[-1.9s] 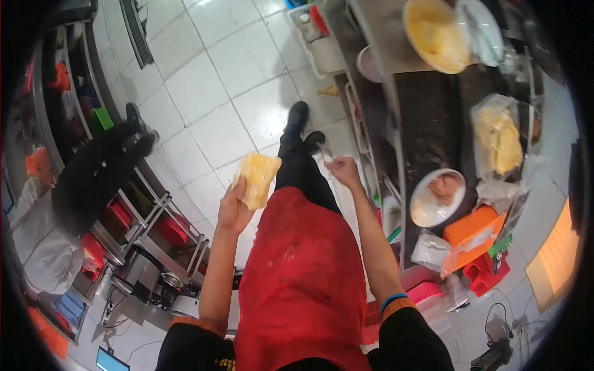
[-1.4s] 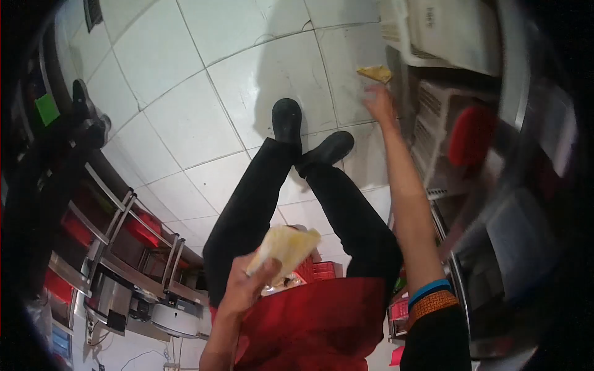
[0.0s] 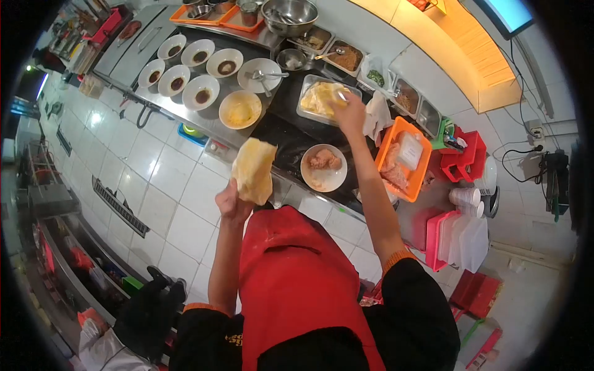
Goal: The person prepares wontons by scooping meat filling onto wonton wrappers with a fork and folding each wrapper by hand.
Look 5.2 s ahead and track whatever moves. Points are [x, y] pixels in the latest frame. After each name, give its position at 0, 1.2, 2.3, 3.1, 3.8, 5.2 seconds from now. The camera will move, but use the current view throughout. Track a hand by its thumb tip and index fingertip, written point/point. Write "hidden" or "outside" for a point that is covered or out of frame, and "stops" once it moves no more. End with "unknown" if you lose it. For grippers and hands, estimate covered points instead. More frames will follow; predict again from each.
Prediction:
stack of yellow wonton wrappers: [254, 171] [295, 168] [294, 166] [306, 148] [316, 147] [305, 160]
metal fork: [343, 97] [324, 165] [320, 168] [327, 144] [338, 144] [329, 168]
yellow wonton: hidden hidden hidden [314, 144] [325, 142] [313, 158]
left hand: [230, 179]/[246, 159] [300, 158]/[302, 170] [300, 157]/[303, 171] [306, 139]/[314, 147] [319, 136]/[326, 144] [306, 148]/[316, 154]
right hand: [333, 99]/[343, 95] [329, 176]/[328, 173] [328, 177]/[323, 172] [336, 163]/[332, 150] [350, 164]/[344, 151] [334, 181]/[331, 174]

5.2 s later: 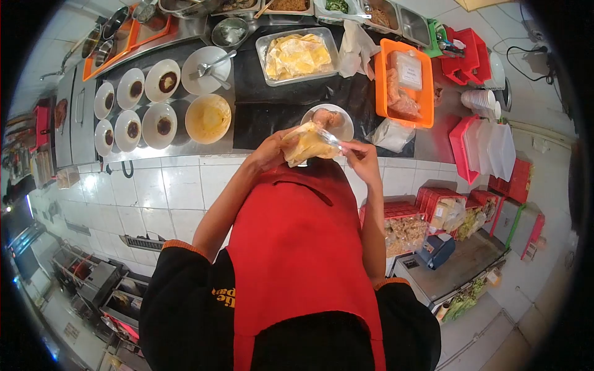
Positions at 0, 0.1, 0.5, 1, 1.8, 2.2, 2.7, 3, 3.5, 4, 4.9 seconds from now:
stack of yellow wonton wrappers: [304, 147] [304, 146] [304, 145] [307, 145] [316, 134] [276, 92] [280, 144] [289, 144] [283, 145] [286, 143] [306, 135]
metal fork: [333, 141] [333, 142] [336, 145] [348, 149] [351, 148] [351, 148] [329, 143] [334, 137] [328, 139] [326, 141] [327, 126]
yellow wonton: [312, 140] [312, 140] [313, 140] [318, 138] [359, 110] [408, 89] hidden hidden hidden hidden hidden
left hand: [299, 136]/[313, 132] [301, 134]/[314, 131] [297, 136]/[311, 131] [299, 127]/[314, 130] [315, 144]/[322, 137] [258, 95]/[272, 84] [280, 137]/[289, 139] [288, 139]/[299, 137] [282, 143]/[289, 143] [285, 141]/[291, 136] [304, 130]/[316, 122]
right hand: [344, 149]/[339, 144] [345, 150]/[339, 145] [346, 149]/[341, 143] [338, 142]/[336, 135] [369, 110]/[368, 110] [413, 103]/[416, 100] [334, 148]/[334, 144] [345, 143]/[342, 141] [334, 138]/[331, 137] [340, 145]/[337, 142] [344, 134]/[337, 128]

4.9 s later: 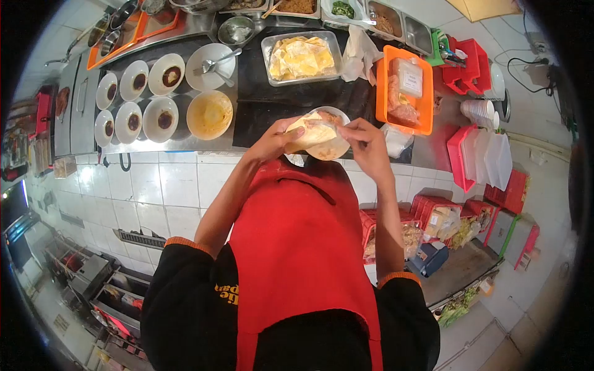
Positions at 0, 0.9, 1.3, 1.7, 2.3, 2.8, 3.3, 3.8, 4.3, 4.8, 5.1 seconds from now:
stack of yellow wonton wrappers: [307, 134] [305, 141] [259, 106] [275, 124] [289, 122] [289, 149] [292, 149] [289, 142] [299, 124] [308, 128] [305, 126]
metal fork: [329, 125] [336, 130] [292, 104] [305, 103] [326, 102] [322, 138] [323, 137] [325, 137] [341, 124] stops
yellow wonton: [314, 130] [314, 135] [294, 122] hidden hidden hidden hidden hidden hidden hidden hidden
left hand: [306, 129]/[317, 123] [308, 117]/[321, 125] [243, 94]/[259, 91] [264, 113]/[278, 116] [278, 112]/[292, 106] [292, 139]/[299, 141] [293, 138]/[301, 141] [278, 131]/[292, 129] [291, 115]/[306, 110] [303, 119]/[316, 113] [302, 109]/[319, 98]
right hand: [344, 136]/[338, 130] [318, 137]/[329, 130] [306, 122]/[311, 114] [282, 109]/[286, 96] [326, 120]/[323, 116] [331, 148]/[328, 141] [326, 146]/[325, 145] [341, 150]/[335, 141] [354, 139]/[350, 130] [353, 135]/[347, 128] [350, 133]/[342, 120]

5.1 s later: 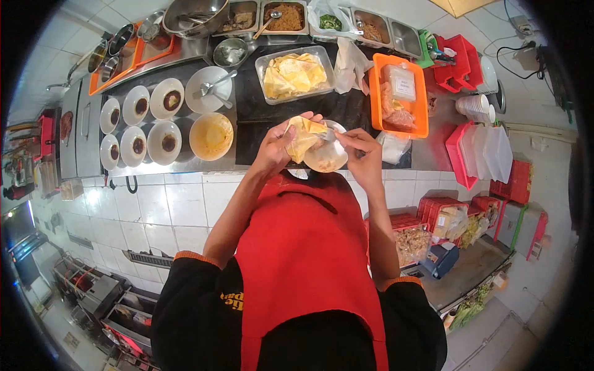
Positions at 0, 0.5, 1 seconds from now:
stack of yellow wonton wrappers: [301, 142] [297, 146] [286, 136]
metal fork: [334, 134] [339, 135] [323, 114]
yellow wonton: [308, 129] [306, 134] [296, 126]
left hand: [296, 126]/[312, 114] [292, 127]/[307, 116] [288, 113]/[299, 112]
right hand: [345, 145]/[336, 133] [342, 141]/[341, 134] [322, 140]/[329, 134]

